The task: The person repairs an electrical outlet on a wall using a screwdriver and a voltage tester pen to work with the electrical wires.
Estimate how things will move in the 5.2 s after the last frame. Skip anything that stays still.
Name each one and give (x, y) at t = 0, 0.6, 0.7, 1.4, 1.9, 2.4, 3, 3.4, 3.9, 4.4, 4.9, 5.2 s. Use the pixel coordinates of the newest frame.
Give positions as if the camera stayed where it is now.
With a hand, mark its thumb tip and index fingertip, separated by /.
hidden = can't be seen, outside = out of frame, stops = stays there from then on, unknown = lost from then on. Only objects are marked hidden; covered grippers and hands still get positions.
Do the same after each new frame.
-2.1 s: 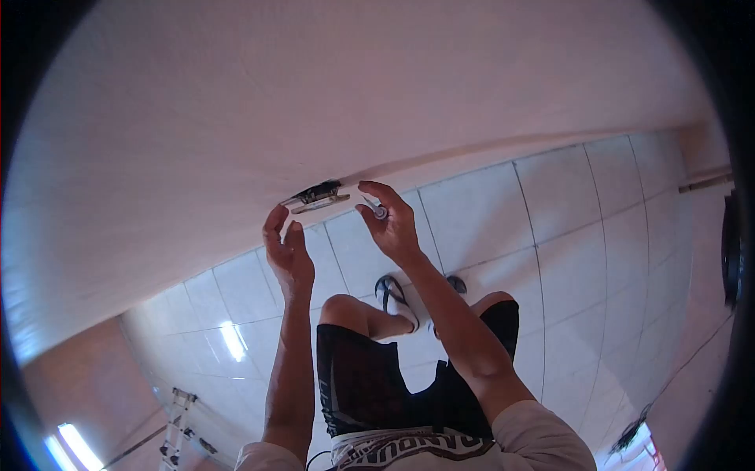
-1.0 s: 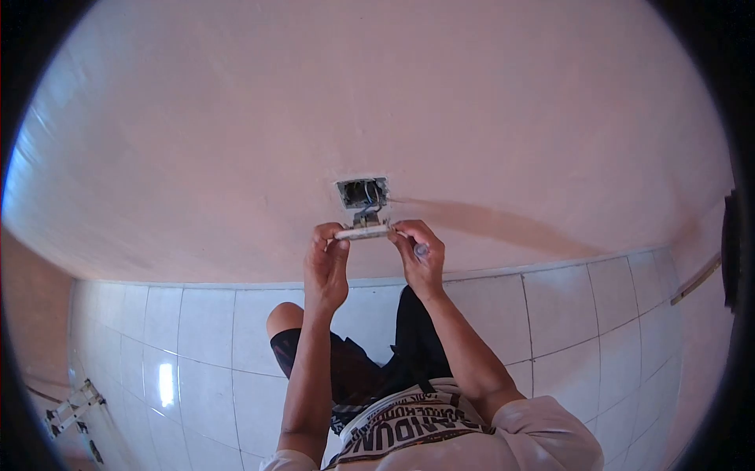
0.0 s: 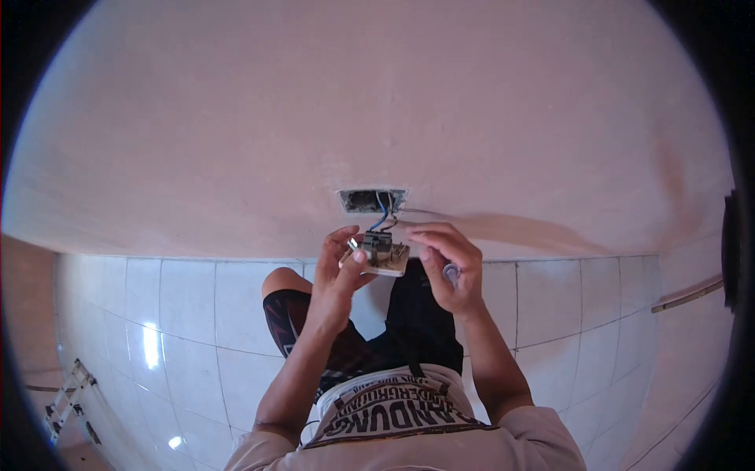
white and yellowed electrical outlet: (379, 254) (374, 251) (373, 250) (366, 250) (363, 251) (360, 254) (362, 253) (379, 257) (379, 254) (377, 254) (384, 248) (398, 237)
clear voltage tester screwdriver: (452, 276) (456, 230) (451, 230) (409, 238) (383, 259) (368, 239) (428, 239) (465, 259) (422, 246) (419, 240) (436, 301) (444, 298)
left hand: (356, 247)/(360, 232) (379, 257)/(365, 242) (377, 257)/(363, 244) (365, 255)/(352, 227) (360, 260)/(354, 229) (354, 258)/(354, 227) (351, 258)/(360, 225) (355, 251)/(386, 238) (366, 263)/(378, 221) (360, 252)/(381, 229) (346, 237)/(402, 237) (330, 237)/(417, 229)
right hand: (420, 248)/(412, 232) (409, 240)/(392, 220) (405, 241)/(389, 221) (402, 223)/(389, 210) (395, 227)/(381, 217) (391, 217)/(376, 210) (399, 235)/(397, 224) (452, 280)/(455, 263) (409, 257)/(412, 247) (400, 253)/(406, 250) (434, 325)/(438, 299) (441, 321)/(446, 296)

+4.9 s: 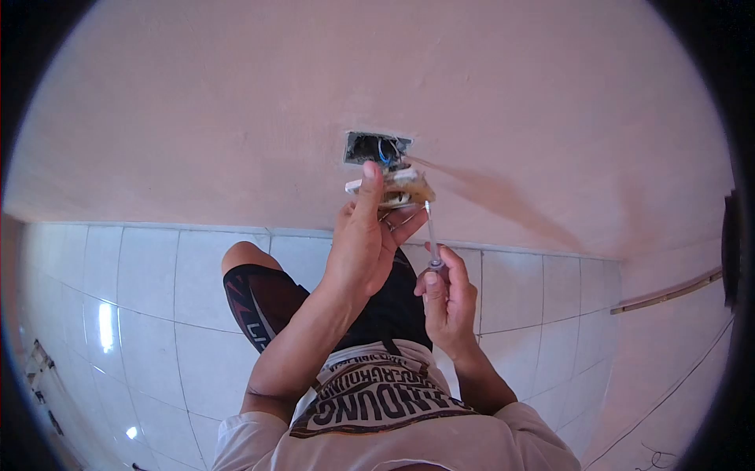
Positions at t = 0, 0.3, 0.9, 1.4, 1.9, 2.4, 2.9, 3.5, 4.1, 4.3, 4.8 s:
white and yellowed electrical outlet: (390, 187) (408, 176) (404, 180) (410, 191) (406, 195) (410, 196) (409, 200) (402, 202) (396, 203) stops
clear voltage tester screwdriver: (434, 247) (443, 243) (444, 225) (449, 242) (435, 247) (435, 247) (440, 245) (433, 255) (477, 243) (451, 196) (440, 175)
left hand: (360, 165)/(407, 181) (348, 160)/(424, 172) (342, 164)/(419, 179) (366, 180)/(413, 178) (368, 186)/(408, 185) (379, 197)/(411, 180) (382, 206)/(407, 182) (381, 207)/(400, 187) (372, 204)/(388, 187) stops
right hand: (434, 271)/(435, 247) (440, 267)/(445, 242) (445, 248)/(448, 222) (448, 258)/(445, 235) (454, 262)/(423, 243) (456, 264)/(427, 247) (436, 264)/(448, 237) (427, 276)/(435, 246) (451, 228)/(451, 218) (423, 197)/(421, 191) (411, 193)/(415, 194)

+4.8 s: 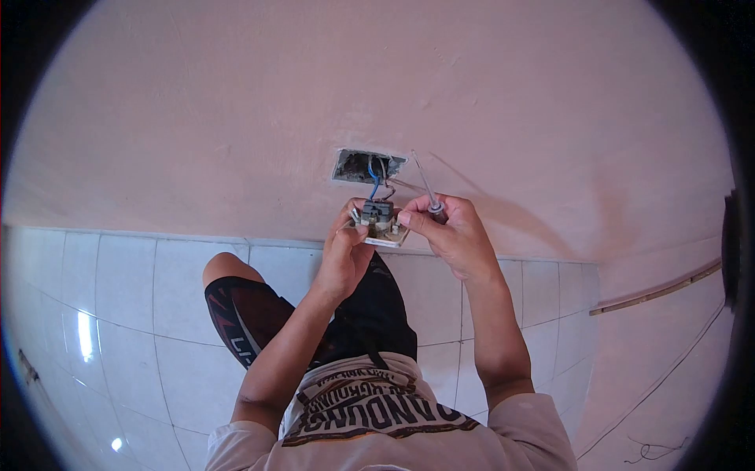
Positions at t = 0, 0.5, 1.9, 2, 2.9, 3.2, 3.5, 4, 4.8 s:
clear voltage tester screwdriver: (431, 195) (438, 202) (433, 199) (430, 199) (422, 208) (428, 207) (418, 201) (416, 198) (421, 260)
left hand: (361, 227)/(377, 204) (363, 228)/(375, 204) (391, 245)/(399, 211) (390, 244)/(398, 211) (380, 248)/(390, 217) (384, 249)/(396, 218) (382, 251)/(397, 220) (374, 248)/(389, 222) (360, 247)/(346, 218)
right hand: (402, 214)/(404, 215) (413, 214)/(409, 208) (412, 214)/(401, 217) (409, 214)/(398, 217) (402, 221)/(394, 220) (410, 222)/(402, 225) (403, 222)/(401, 226) (399, 217)/(392, 222) (396, 240)/(405, 220)

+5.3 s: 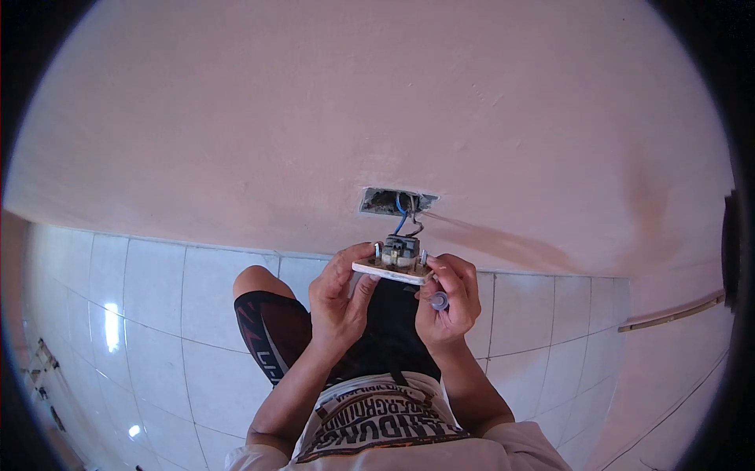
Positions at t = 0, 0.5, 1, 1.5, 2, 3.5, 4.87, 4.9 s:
white and yellowed electrical outlet: (395, 261) (392, 244) (391, 244) (395, 224) (397, 232) (393, 221) (386, 226) (385, 226)
clear voltage tester screwdriver: (439, 301) (439, 281) (439, 284) (438, 253) (439, 259) (440, 252) (436, 258) (436, 259)
left hand: (378, 275)/(372, 251) (367, 251)/(365, 235) (367, 253)/(363, 232) (366, 233)/(364, 217) (364, 246)/(357, 226) (365, 233)/(353, 217) (356, 234)/(345, 219) (355, 234)/(344, 220)
right hand: (424, 275)/(430, 258) (414, 263)/(425, 249) (405, 260)/(429, 249) (406, 238)/(420, 227) (408, 245)/(421, 234) (410, 233)/(424, 227) (409, 240)/(418, 226) (407, 240)/(416, 226)

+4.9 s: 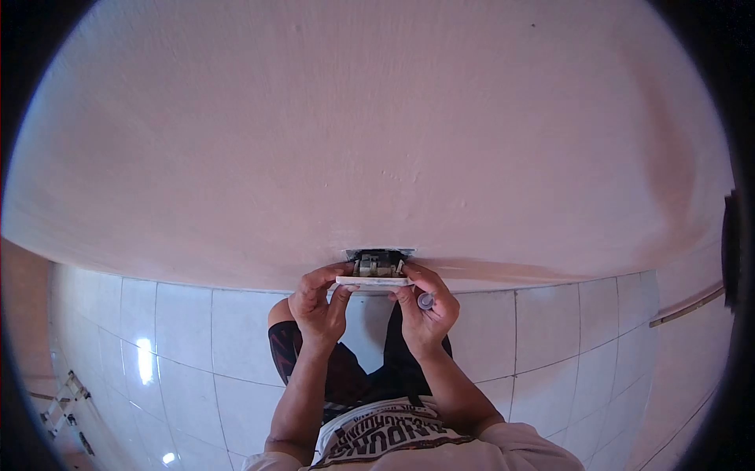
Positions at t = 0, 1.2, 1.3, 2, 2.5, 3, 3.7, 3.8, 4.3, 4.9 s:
white and yellowed electrical outlet: (375, 274) (381, 267) (382, 267) (385, 260) (384, 259) (380, 258) (379, 258) (379, 259) (380, 256) (385, 257)
clear voltage tester screwdriver: (426, 300) (423, 289) (425, 289) (431, 273) (427, 274) (420, 272) (420, 264) (420, 264) (416, 265) (426, 267)
left hand: (349, 284)/(336, 273) (351, 280)/(340, 267) (349, 278)/(340, 267) (351, 268)/(342, 270) (349, 270)/(342, 271) (349, 273)/(336, 261) (355, 278)/(355, 260) (354, 281)/(353, 261) (355, 279)/(352, 258) (352, 284)/(350, 254)
right hand: (397, 285)/(405, 271) (396, 277)/(409, 266) (396, 277)/(409, 266) (400, 265)/(420, 281) (399, 267)/(417, 285) (397, 268)/(403, 275) (397, 266)/(403, 272) (397, 267)/(405, 274) (397, 266)/(404, 271) (404, 261)/(404, 268)

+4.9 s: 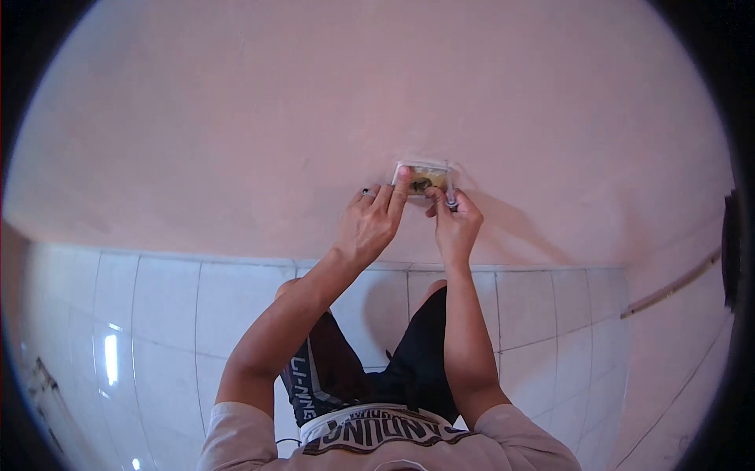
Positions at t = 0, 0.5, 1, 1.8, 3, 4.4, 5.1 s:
clear voltage tester screwdriver: (451, 193) (454, 195) (462, 232) (449, 230) (447, 224) (443, 230) (448, 221)
left hand: (391, 205)/(404, 166) (393, 201)/(405, 165) (417, 199)/(405, 162) stops
right hand: (434, 188)/(431, 196) (436, 189)/(435, 197) (452, 234)/(464, 226) (443, 238)/(454, 233) (447, 224)/(454, 216) (439, 233)/(436, 224) (449, 226)/(452, 221)

